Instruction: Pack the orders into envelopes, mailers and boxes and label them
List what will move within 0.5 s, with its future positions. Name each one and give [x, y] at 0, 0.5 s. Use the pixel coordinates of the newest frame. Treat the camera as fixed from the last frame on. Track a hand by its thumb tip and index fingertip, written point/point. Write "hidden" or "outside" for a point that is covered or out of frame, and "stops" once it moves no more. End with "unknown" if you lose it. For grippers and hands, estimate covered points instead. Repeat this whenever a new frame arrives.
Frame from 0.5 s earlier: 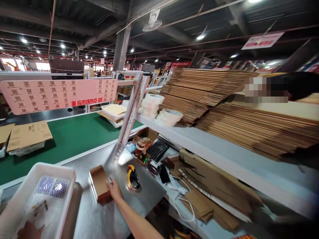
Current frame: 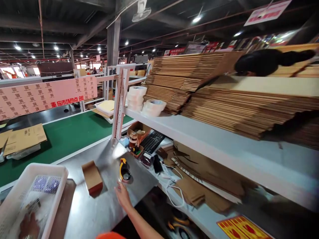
right hand: [115, 188]/[115, 183] [129, 196]/[126, 194]

